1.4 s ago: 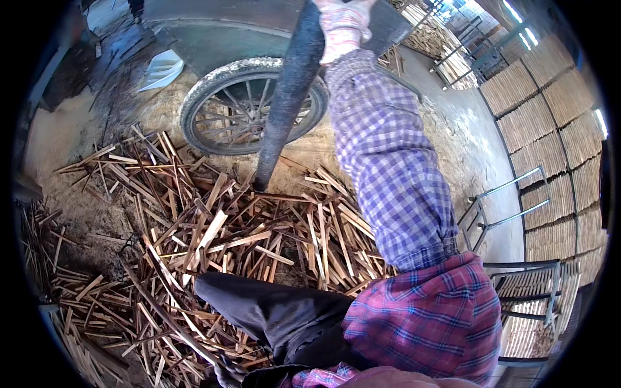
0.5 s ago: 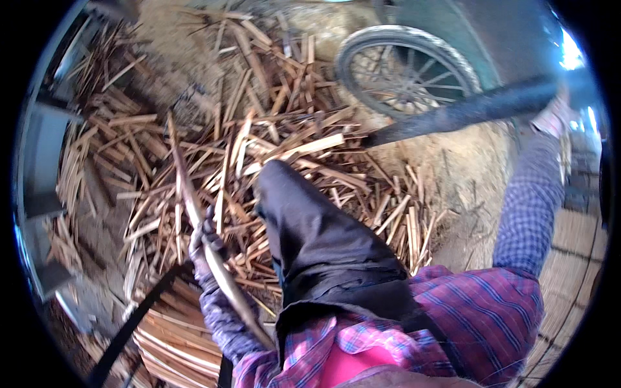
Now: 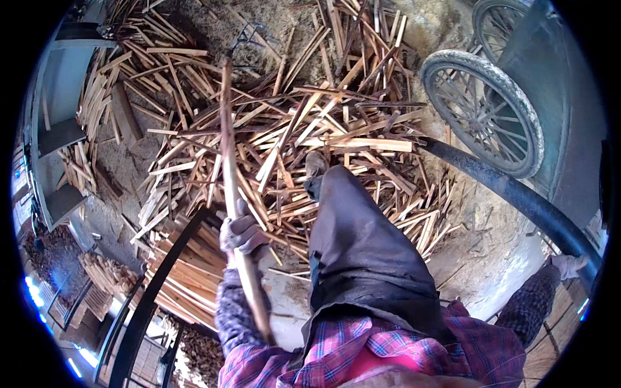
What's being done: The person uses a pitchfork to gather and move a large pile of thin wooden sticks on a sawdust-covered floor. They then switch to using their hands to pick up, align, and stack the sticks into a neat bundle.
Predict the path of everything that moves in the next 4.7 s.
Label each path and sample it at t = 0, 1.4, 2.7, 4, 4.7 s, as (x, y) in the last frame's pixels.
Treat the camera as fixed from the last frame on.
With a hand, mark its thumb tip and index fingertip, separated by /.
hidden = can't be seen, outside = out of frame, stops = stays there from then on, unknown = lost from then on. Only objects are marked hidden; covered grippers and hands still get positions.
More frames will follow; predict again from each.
wooden-handled pitchfork: (232, 194) (208, 181) (172, 190) (123, 65) outside
left hand: (230, 221)/(244, 202) (212, 163)/(228, 161) (137, 326)/(133, 319) (47, 132)/(48, 119) unknown
right hand: (571, 240)/(577, 248) (552, 226)/(561, 237) (175, 163)/(172, 169) outside/(235, 1) outside

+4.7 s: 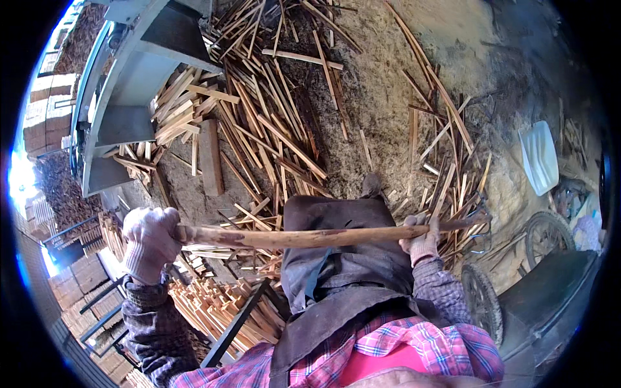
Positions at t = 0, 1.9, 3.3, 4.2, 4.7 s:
wooden-handled pitchfork: (340, 237) outside outside (278, 32) (283, 26)
pile of thin wooden sticks: (267, 126) (267, 126) (267, 126) (231, 48) (233, 64)
left hand: (181, 230)/(171, 227) outside (304, 4)/(318, 4) (345, 87)/(357, 92) (360, 81)/(370, 97)
right hand: (434, 216)/(421, 218) outside outside (273, 40)/(280, 42) (264, 21)/(269, 22)

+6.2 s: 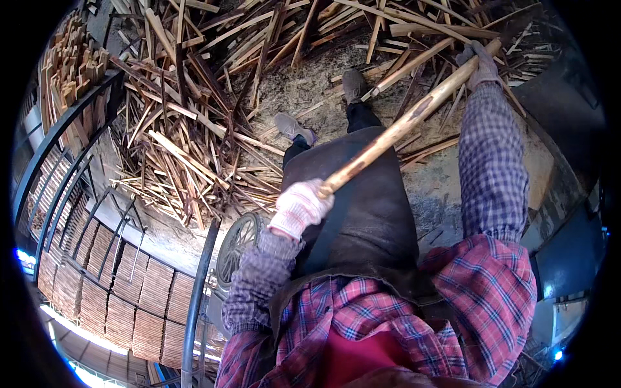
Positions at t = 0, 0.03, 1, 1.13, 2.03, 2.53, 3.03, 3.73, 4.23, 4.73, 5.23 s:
wooden-handled pitchfork: (432, 101) (433, 103) (301, 182) (302, 181) (311, 170) (271, 188) (312, 142) (278, 150) (238, 184) (247, 164) (235, 180)
pile of thin wooden sticks: (310, 29) (314, 30) (261, 69) (269, 62) (292, 64) (227, 125) (270, 86) (259, 92) (220, 155) (252, 135) (209, 150)
left hand: (328, 192)/(318, 189) (331, 194)/(320, 191) (226, 249)/(223, 251) (227, 252)/(225, 249) (224, 252)/(218, 248) (193, 270)/(188, 269) (218, 240)/(211, 236) (210, 249)/(205, 243) (191, 280)/(186, 280) (193, 276)/(185, 276) (199, 256)/(193, 249)
right hand: (476, 43)/(469, 43) (474, 44)/(468, 44) (355, 116)/(352, 121) (349, 123)/(345, 125) (349, 119)/(344, 123) (242, 198)/(243, 198) (285, 142)/(286, 145) (276, 132)/(274, 138) (208, 202)/(211, 204) (237, 151)/(240, 153) (241, 146)/(242, 149)

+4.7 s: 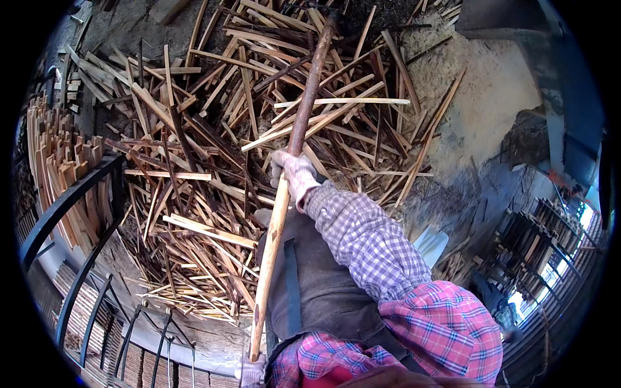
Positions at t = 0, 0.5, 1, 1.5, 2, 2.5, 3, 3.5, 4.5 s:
wooden-handled pitchfork: (288, 175) (281, 199) (241, 221) (284, 167) (304, 222) (269, 274) (328, 229) (413, 183) (279, 269)
pile of thin wooden sticks: (291, 102) (244, 151) (237, 176) (242, 159) (252, 185) (244, 249) (273, 193) (273, 193) (235, 191)
left hand: (266, 354)/(255, 358) (265, 330)/(255, 326) (260, 367)/(251, 367) (253, 310)/(243, 308) (237, 340)/(219, 333) (203, 374)/(195, 368) (216, 320)/(210, 316) (369, 230)/(361, 228) outside/(216, 385)
right hand: (274, 155)/(276, 160) (275, 152)/(277, 157) (222, 246)/(226, 249) (276, 130)/(275, 138) (324, 163)/(322, 169) (271, 245)/(270, 250) (344, 203)/(342, 205) (418, 160)/(414, 164) (269, 256)/(268, 261)

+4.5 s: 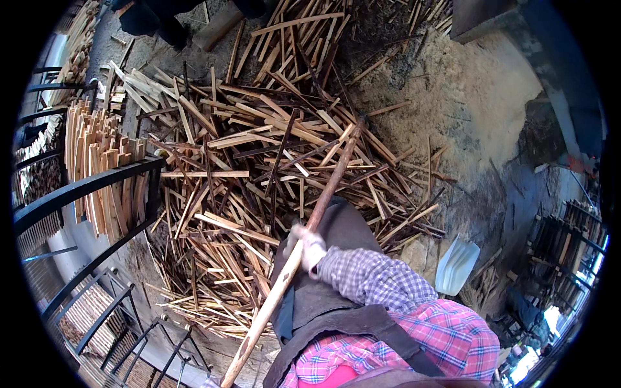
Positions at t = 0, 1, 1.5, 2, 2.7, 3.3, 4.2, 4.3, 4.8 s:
wooden-handled pitchfork: (303, 242) (302, 279) (334, 247) (296, 301) (313, 297) (250, 318) (226, 334) (225, 340) (220, 339)
pile of thin wooden sticks: (267, 175) (245, 197) (245, 203) (245, 203) (245, 203) (245, 203) (216, 204) (221, 210) (230, 226)
left hand: (223, 382)/(217, 375) outside (289, 363)/(280, 360) outside outside outside outside outside outside
right hand: (294, 229)/(293, 235) (302, 248)/(302, 251) (337, 198)/(340, 204) (290, 254)/(292, 260) (289, 234)/(292, 241) (218, 292)/(224, 295) (199, 294)/(204, 298) (197, 296)/(203, 300) (203, 285)/(205, 286)

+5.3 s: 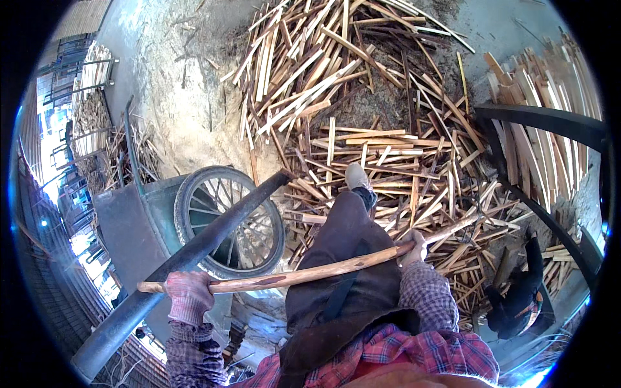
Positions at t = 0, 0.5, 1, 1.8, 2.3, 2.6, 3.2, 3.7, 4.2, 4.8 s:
wooden-handled pitchfork: (344, 266) (331, 283) (317, 231) (329, 201) (307, 126) (214, 74) (142, 39) (152, 28) (132, 36) (111, 62)
pile of thin wooden sticks: (408, 179) (409, 184) (421, 176) (425, 163) (423, 147) (411, 130) outside outside hidden hidden
left hand: (206, 291)/(206, 286) (209, 305)/(206, 301) (189, 243)/(192, 233) (180, 190)/(184, 181) (195, 81)/(203, 79) (151, 60)/(154, 62) (86, 67)/(90, 63) (112, 44)/(111, 43) (106, 54)/(104, 55) (86, 83)/(85, 86)
right hand: (415, 233)/(411, 239) (427, 233)/(422, 234) (427, 211)/(419, 214) (431, 198)/(425, 202) (435, 177)/(427, 173) (354, 93)/(340, 97) outside outside (175, 3)/(177, 5) (147, 15)/(148, 21)

